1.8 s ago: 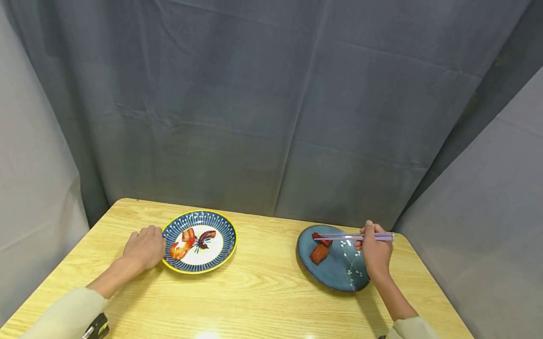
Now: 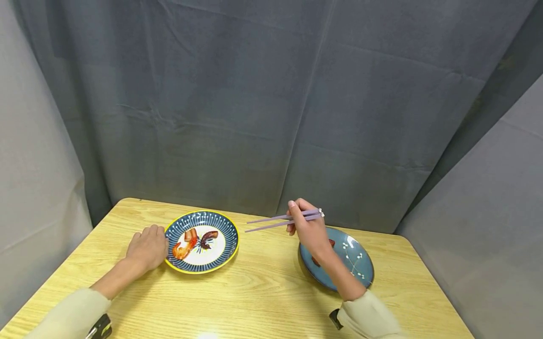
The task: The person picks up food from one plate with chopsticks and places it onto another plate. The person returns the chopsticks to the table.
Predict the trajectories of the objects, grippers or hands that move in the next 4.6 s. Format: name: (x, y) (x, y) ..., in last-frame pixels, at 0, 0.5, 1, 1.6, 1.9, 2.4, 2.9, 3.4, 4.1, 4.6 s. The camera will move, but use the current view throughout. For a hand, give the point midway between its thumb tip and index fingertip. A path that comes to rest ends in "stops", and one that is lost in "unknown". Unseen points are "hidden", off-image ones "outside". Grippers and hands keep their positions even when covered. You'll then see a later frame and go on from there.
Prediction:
purple chopsticks: (286, 220) (270, 220) (259, 225) (248, 226) (244, 227) (239, 228) (238, 227) (241, 228) (253, 227) (265, 221)
dark curled octopus tentacle: (208, 236) (208, 236) (208, 236) (208, 236) (208, 236) (208, 236) (209, 235) (210, 238) (218, 233) (225, 223)
right hand: (296, 209) (280, 209) (267, 215) (256, 216) (252, 217) (250, 218) (249, 217) (256, 216) (271, 214) (286, 209)

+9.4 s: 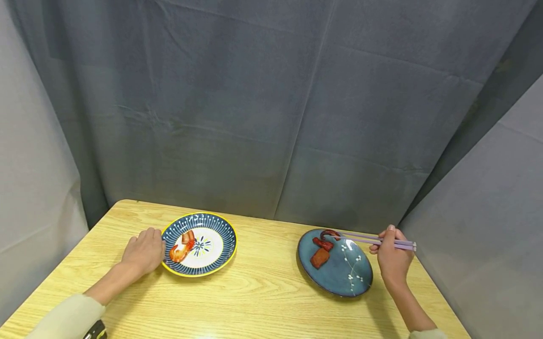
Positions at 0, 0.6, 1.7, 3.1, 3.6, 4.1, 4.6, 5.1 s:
purple chopsticks: (373, 240) (380, 244) (388, 252) (388, 252) (383, 248) (369, 244) (349, 236) (325, 234)
dark curled octopus tentacle: (329, 233) (337, 237) (344, 246) (344, 249) stops
right hand: (390, 229) (396, 233) (403, 240) (402, 240) (398, 236) (384, 231) (363, 224) (338, 221)

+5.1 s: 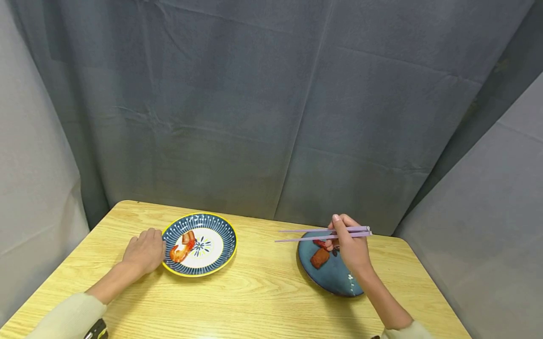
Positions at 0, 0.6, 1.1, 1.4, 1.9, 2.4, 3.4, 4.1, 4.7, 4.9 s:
purple chopsticks: (325, 234) (300, 233) (284, 236) (275, 237) (257, 237) (245, 238) (226, 239) (215, 237) stops
right hand: (338, 221) (313, 220) (296, 225) (285, 227) (268, 226) (255, 228) (233, 228) (223, 227) stops

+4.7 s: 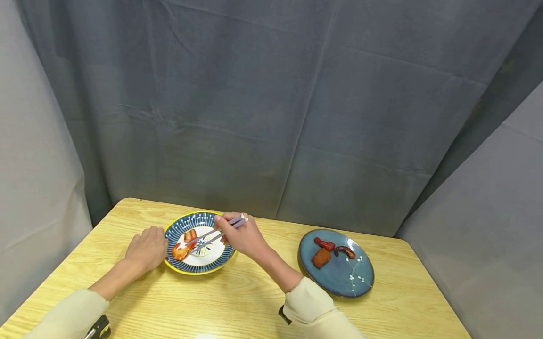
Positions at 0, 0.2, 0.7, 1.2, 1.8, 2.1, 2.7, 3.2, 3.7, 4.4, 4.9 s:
purple chopsticks: (216, 234) (217, 234) (222, 233) (230, 230) (245, 227) (253, 227) (269, 229) (291, 231) (310, 234) (334, 238) (348, 243)
orange shrimp: (182, 251) (186, 249) (196, 250) (200, 246) (211, 240) (218, 238) (231, 239) (251, 238) (269, 239) (291, 242) (305, 245)
right hand: (225, 223) (226, 223) (230, 221) (241, 216) (256, 213) (265, 211) (280, 214) (302, 216) (321, 220) (342, 225) (358, 229)

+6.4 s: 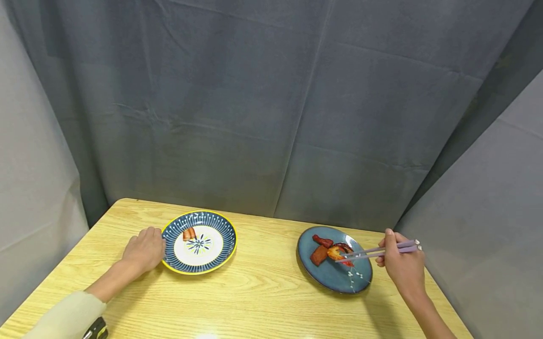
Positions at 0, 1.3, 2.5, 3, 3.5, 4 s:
purple chopsticks: (381, 251) (376, 256) (377, 255) (368, 248) (345, 240) (326, 231)
orange shrimp: (338, 255) (336, 264) stops
right hand: (388, 237) (385, 240) (383, 239) (375, 233) (354, 226) (333, 219)

